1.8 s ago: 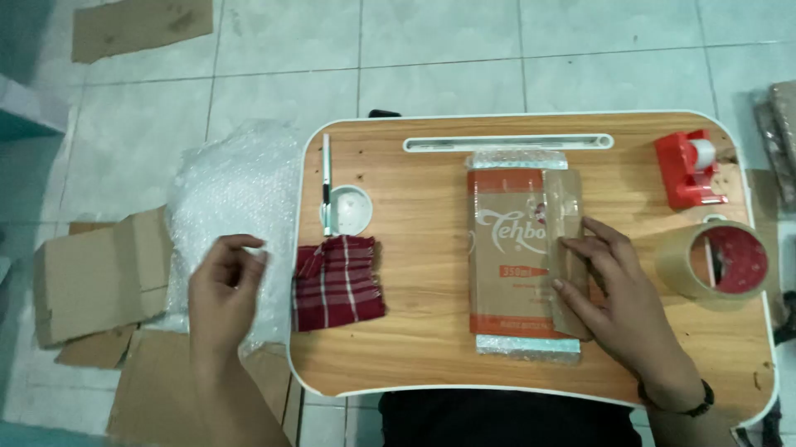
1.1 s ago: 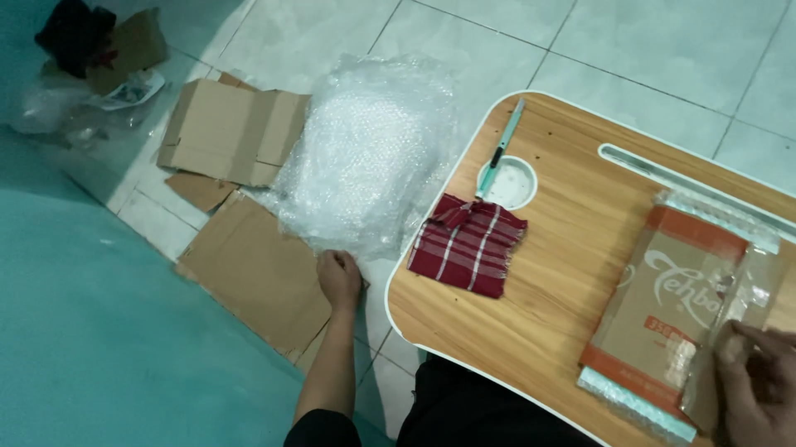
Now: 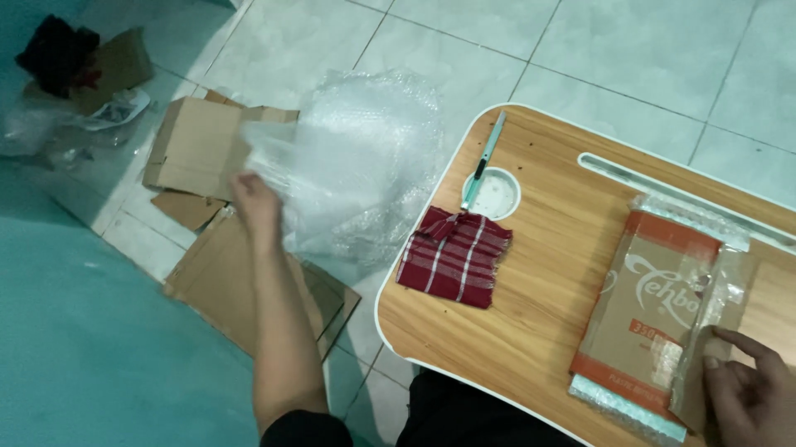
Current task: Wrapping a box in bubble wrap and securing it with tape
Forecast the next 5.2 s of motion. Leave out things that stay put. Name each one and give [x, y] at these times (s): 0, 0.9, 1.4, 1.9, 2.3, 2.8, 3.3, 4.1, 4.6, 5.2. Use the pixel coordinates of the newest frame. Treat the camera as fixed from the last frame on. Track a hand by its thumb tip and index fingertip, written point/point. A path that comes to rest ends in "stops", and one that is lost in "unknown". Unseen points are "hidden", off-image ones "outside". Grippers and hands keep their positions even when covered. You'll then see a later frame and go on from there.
flat brown and orange cardboard box: [662, 318] [662, 318] [662, 318] [662, 318] [662, 318] [662, 318] [662, 318] [665, 318] [785, 397] outside
clear bubble wrap sheet: [342, 171] [688, 372] [627, 295] [655, 300] [663, 320] [660, 305] [670, 298] [662, 275] [654, 248] [661, 297]
left hand: [248, 179]/[254, 177] [723, 312]/[586, 132] [562, 362]/[550, 241] [481, 290]/[501, 212] [526, 281]/[561, 226] [550, 191]/[557, 129] [598, 312]/[604, 291] [637, 336]/[672, 298] [644, 333]/[672, 290] outside/[695, 409]
right hand: [709, 360]/[713, 331] outside/[754, 368] outside/[782, 367] outside outside outside [762, 438]/outside [711, 396]/outside outside outside

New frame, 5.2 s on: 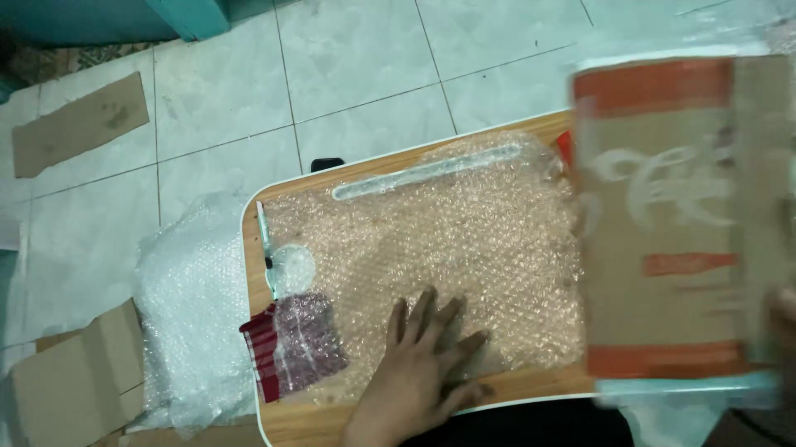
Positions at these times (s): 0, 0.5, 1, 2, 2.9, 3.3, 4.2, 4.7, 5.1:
flat brown and orange cardboard box: [682, 223] [446, 295] [460, 280] [450, 276] [459, 277] [463, 275] [467, 275] [478, 274] [478, 263]
clear bubble wrap sheet: [417, 267] [424, 268] [424, 268] [413, 274] [392, 282] [397, 276] [403, 275] [452, 275] [487, 247]
left hand: [482, 391]/[488, 331] [429, 323]/[413, 288] [444, 304]/[431, 276] [437, 297]/[411, 257] [454, 307]/[406, 262] [456, 304]/[409, 261] [322, 305]/[263, 297] [438, 297]/[439, 242] [566, 288]/[556, 230]
right hand: [706, 295]/[720, 205] [531, 320]/[538, 265] [563, 315]/[591, 277] [555, 294]/[554, 282] [488, 293]/[486, 221] [475, 300]/[465, 228] [474, 296]/[458, 229] [473, 298]/[473, 231] [518, 247]/[516, 243]

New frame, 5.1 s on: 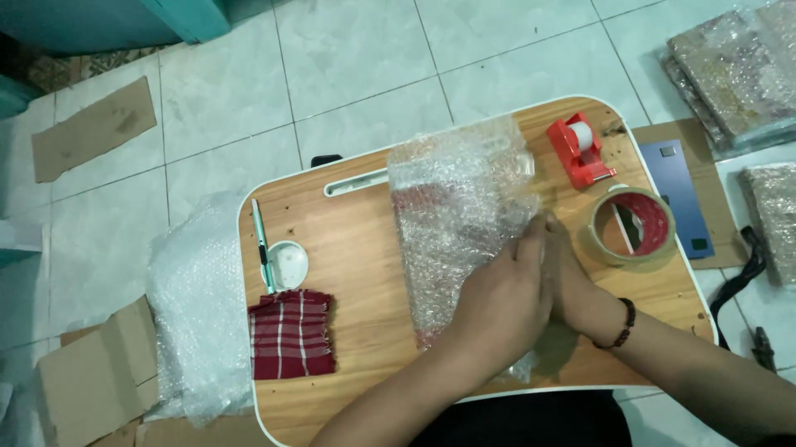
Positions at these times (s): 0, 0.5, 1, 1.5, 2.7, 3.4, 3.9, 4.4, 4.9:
flat brown and orange cardboard box: [466, 258] [461, 265] [466, 265] [453, 267] [457, 271] [458, 283] [417, 269] [463, 282] [471, 262]
clear bubble wrap sheet: [466, 242] [468, 246] [479, 255] [460, 250] [453, 285] [463, 295] [419, 271] [472, 265] [474, 253]
left hand: [544, 282]/[535, 224] [540, 294]/[529, 218] [423, 212]/[392, 173] [414, 198]/[405, 191] [361, 309]/[345, 258] [352, 389]/[371, 321] [327, 312]/[281, 273] [412, 295]/[373, 249] [414, 293]/[398, 248]
right hand: [507, 241]/[508, 237] [544, 241]/[524, 235] [518, 261]/[533, 247] [526, 264]/[535, 239] [492, 339]/[479, 316] [473, 338]/[461, 334] [535, 266]/[518, 258] [515, 247]/[519, 247] [507, 278]/[508, 250]

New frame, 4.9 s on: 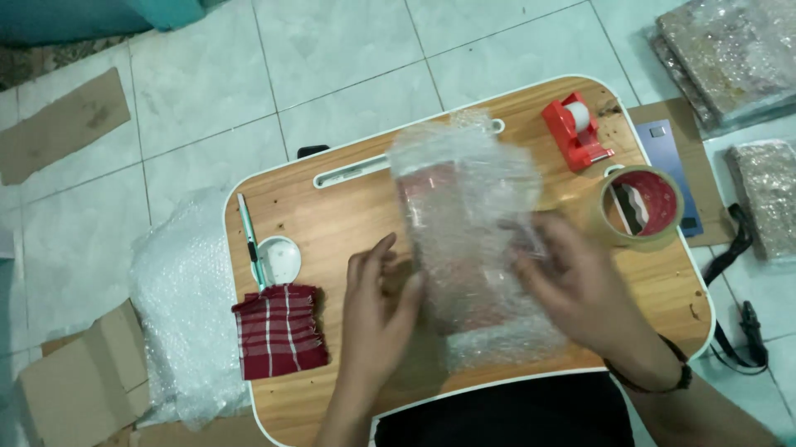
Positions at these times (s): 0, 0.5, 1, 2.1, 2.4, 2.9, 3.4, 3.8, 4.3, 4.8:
clear bubble wrap sheet: [473, 238] [398, 259] stops
packing tape roll with red core: [634, 206] [634, 206] [634, 206] [634, 206] [629, 214] [620, 226] [643, 268] stops
red tape dispenser: [576, 132] [576, 132] [576, 132] [576, 132] [576, 132] [579, 137] [576, 142] [579, 149] stops
left hand: [414, 282]/[396, 236] [269, 304]/[217, 271] [445, 320]/[412, 234] [449, 332]/[421, 228] [469, 253]/[455, 181] [539, 113]/[588, 83] [565, 114]/[592, 107] [557, 126]/[572, 125] [545, 137]/[579, 119] [556, 129]/[589, 114]
right hand: [511, 263]/[510, 234] [479, 302]/[455, 283] [511, 289]/[491, 196] [508, 299]/[476, 201] [530, 248]/[533, 171] [596, 257]/[632, 183] [615, 303]/[653, 196] [629, 134]/[612, 144] [599, 145]/[604, 159] [612, 139]/[615, 152]

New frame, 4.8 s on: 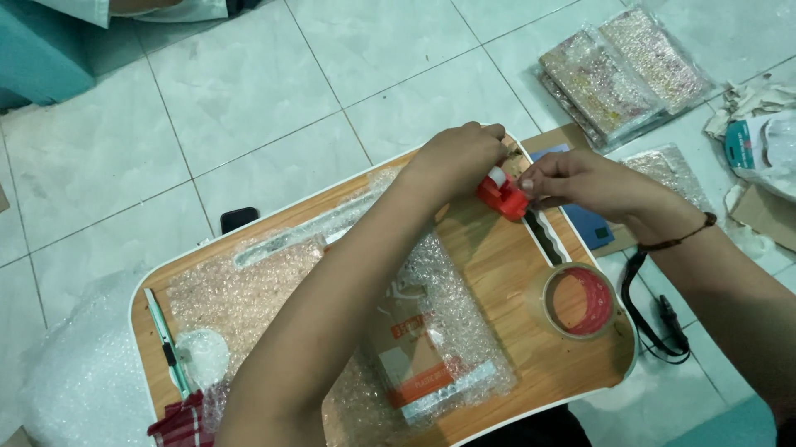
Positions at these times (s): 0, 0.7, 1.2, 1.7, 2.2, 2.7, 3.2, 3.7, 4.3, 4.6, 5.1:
right hand: [520, 185]/[526, 196] [545, 195]/[547, 205] [543, 202]/[548, 217] [537, 207]/[545, 213] [528, 218]/[538, 217] [543, 178]/[546, 137] [516, 184]/[524, 125] [546, 202]/[543, 137] [539, 209]/[535, 147] [533, 214]/[536, 144] [530, 213]/[535, 143]

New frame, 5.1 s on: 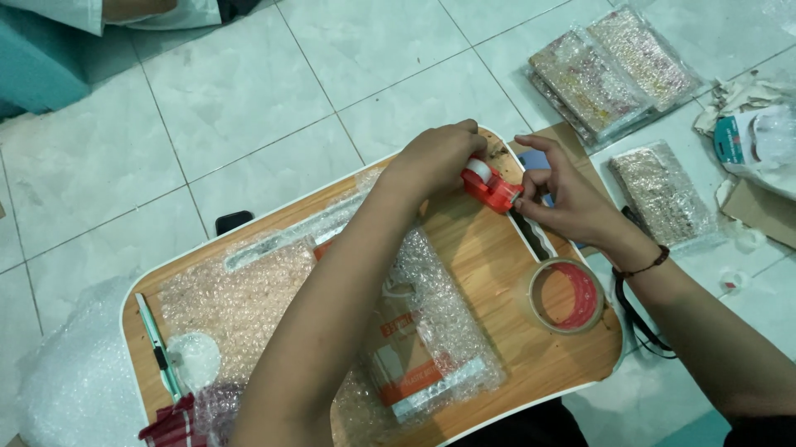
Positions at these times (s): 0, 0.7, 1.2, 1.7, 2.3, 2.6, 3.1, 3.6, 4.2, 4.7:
small strip of clear tape: [517, 201] [572, 223] [502, 307] [437, 344] [415, 343] [421, 338] [424, 340] [427, 338] [422, 334] [419, 325]
left hand: [455, 183]/[482, 161] [450, 178]/[490, 155] [470, 277]/[467, 247] [433, 343]/[426, 340] [405, 358]/[407, 346] [414, 355]/[416, 336] [418, 355]/[421, 339] [421, 357]/[421, 337] [420, 350]/[412, 339] [417, 334]/[412, 335]
right hand: [516, 209]/[518, 140] [581, 229]/[611, 158] [529, 314]/[551, 231] [468, 343]/[462, 270] [439, 343]/[427, 281] [435, 348]/[425, 285] [433, 351]/[425, 290] [436, 333]/[427, 280] stops

